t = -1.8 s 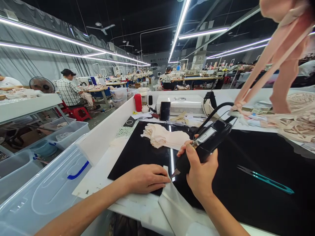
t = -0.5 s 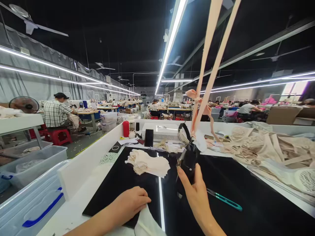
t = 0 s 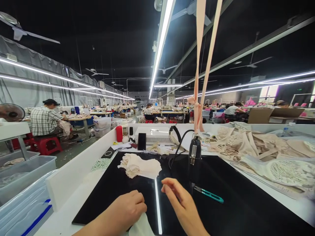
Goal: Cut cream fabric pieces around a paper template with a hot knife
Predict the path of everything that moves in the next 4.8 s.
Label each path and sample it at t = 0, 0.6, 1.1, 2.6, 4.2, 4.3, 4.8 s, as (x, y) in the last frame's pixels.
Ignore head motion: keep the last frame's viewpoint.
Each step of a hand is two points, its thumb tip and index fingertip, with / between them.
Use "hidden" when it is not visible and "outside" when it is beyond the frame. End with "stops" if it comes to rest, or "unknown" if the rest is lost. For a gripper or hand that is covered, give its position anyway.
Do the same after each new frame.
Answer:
cream fabric piece: (142, 227) (144, 218) (135, 213) (143, 165) hidden hidden hidden
left hand: (138, 206)/(139, 216) (132, 198)/(131, 200) (135, 192)/(137, 206) (126, 156)/(124, 158) (90, 175)/(92, 182) (89, 176)/(91, 183) (101, 175)/(100, 180)
right hand: (166, 186)/(162, 184) (145, 204)/(146, 216) (134, 192)/(139, 205) (143, 173)/(139, 170) (136, 203)/(130, 206) (136, 203)/(130, 207) (128, 206)/(127, 205)

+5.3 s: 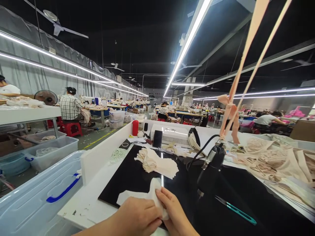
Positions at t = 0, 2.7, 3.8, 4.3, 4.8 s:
cream fabric piece: (145, 199) (154, 215) (154, 217) hidden hidden
left hand: (157, 215)/(156, 219) (174, 224)/(176, 229) (182, 220)/(182, 228) unknown

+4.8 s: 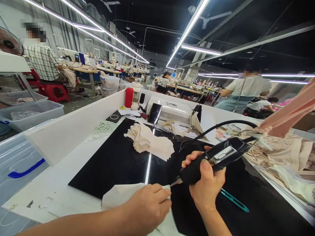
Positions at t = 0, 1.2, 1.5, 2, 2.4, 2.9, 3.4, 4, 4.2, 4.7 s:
black corded hot knife: (213, 161) (212, 159) (212, 160) (212, 160) (211, 159) (208, 161) (206, 160) (216, 162) (219, 163) (222, 169)
cream fabric piece: hidden (135, 197) (135, 197) (134, 197) (133, 197) (132, 196) (130, 195) (129, 192) (129, 192) (127, 190)
right hand: (200, 155)/(207, 150) (198, 155)/(206, 150) (199, 156)/(207, 150) (198, 156)/(206, 149) (196, 155)/(203, 150) (193, 156)/(199, 150) (192, 156)/(198, 149) (199, 157)/(203, 156) (200, 159)/(206, 159) (204, 165)/(205, 165)

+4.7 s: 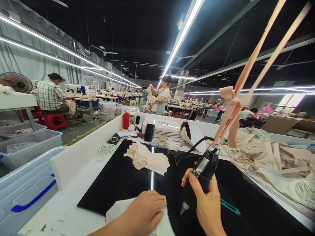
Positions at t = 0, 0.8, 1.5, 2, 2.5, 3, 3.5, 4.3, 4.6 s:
black corded hot knife: (203, 172) (205, 179) (203, 178) (202, 179) (201, 179) (199, 177) (200, 177) (199, 177) (199, 174)
cream fabric piece: (130, 211) (130, 203) (129, 203) stops
left hand: (160, 214)/(168, 209) (154, 218)/(161, 215) (168, 226)/(163, 228) (167, 224)/(162, 227) (166, 220)/(167, 220) (161, 217)/(167, 222) (163, 216)/(164, 222) (165, 215)/(161, 226) (166, 216)/(163, 226)
right hand: (188, 170)/(192, 172) (189, 178)/(194, 179) (187, 177)/(193, 180) unknown

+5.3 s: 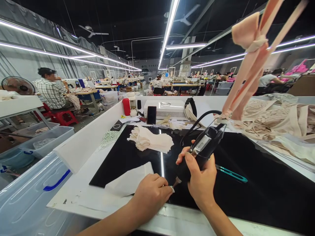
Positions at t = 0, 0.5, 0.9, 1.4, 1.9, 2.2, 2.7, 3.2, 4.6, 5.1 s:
black corded hot knife: (200, 149) (200, 152) (203, 153) (200, 149) (189, 147) (197, 148) (195, 150) (192, 154) (202, 142) (193, 142)
cream fabric piece: (133, 180) (133, 179) (134, 179) (136, 180) (137, 181) (136, 180) (135, 179) (135, 180) (151, 181) (147, 193)
left hand: (171, 188)/(170, 194) (171, 189)/(170, 193) (162, 188)/(162, 192) (163, 190)/(162, 192) (164, 191)/(163, 192) (164, 191)/(163, 192) (164, 191)/(162, 194) (163, 191)/(163, 193) (148, 187)/(153, 191) (163, 190)/(171, 173)
right hand: (184, 151)/(191, 150) (185, 153)/(190, 153) (185, 154)/(192, 150) (184, 149)/(193, 142) (174, 149)/(183, 144) (180, 148)/(190, 142) (181, 149)/(189, 143) (176, 154)/(185, 146) (187, 142)/(194, 142) (180, 144)/(185, 145)

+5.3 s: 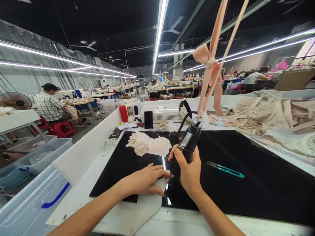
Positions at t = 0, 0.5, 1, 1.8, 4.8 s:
black corded hot knife: (186, 145) (180, 145) (177, 145) (180, 145) hidden
left hand: (163, 195)/(169, 181) (161, 199)/(164, 184) (161, 198)/(162, 185) (161, 199)/(161, 187) unknown
right hand: (174, 147)/(180, 149) (168, 147)/(174, 146) (166, 148)/(171, 146) (169, 147)/(174, 147) unknown

